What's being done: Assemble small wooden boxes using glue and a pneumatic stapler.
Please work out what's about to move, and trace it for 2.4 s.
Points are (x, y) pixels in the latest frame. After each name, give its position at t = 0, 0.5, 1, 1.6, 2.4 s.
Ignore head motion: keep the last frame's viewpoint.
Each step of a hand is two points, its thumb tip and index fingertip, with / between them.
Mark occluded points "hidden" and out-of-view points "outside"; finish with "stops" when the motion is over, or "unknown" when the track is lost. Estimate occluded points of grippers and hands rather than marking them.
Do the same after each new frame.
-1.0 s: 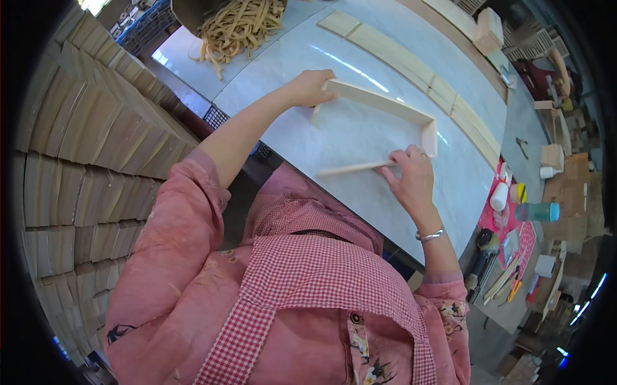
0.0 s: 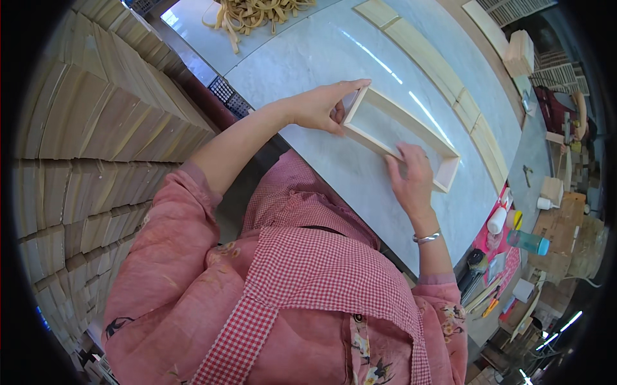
rectangular wooden box frame: (400, 138) (402, 139) (381, 137) (382, 137) (400, 152)
tan rubber band: hidden hidden outside (362, 30) (371, 93)
left hand: (339, 132)/(366, 81) (345, 137)/(370, 90) (346, 144)/(373, 95) (346, 145)/(364, 98) (340, 144)/(362, 90)
right hand: (391, 157)/(398, 148) (361, 148)/(349, 133) (309, 4)/outside (364, 28)/(365, 28) (367, 108)/(363, 102)

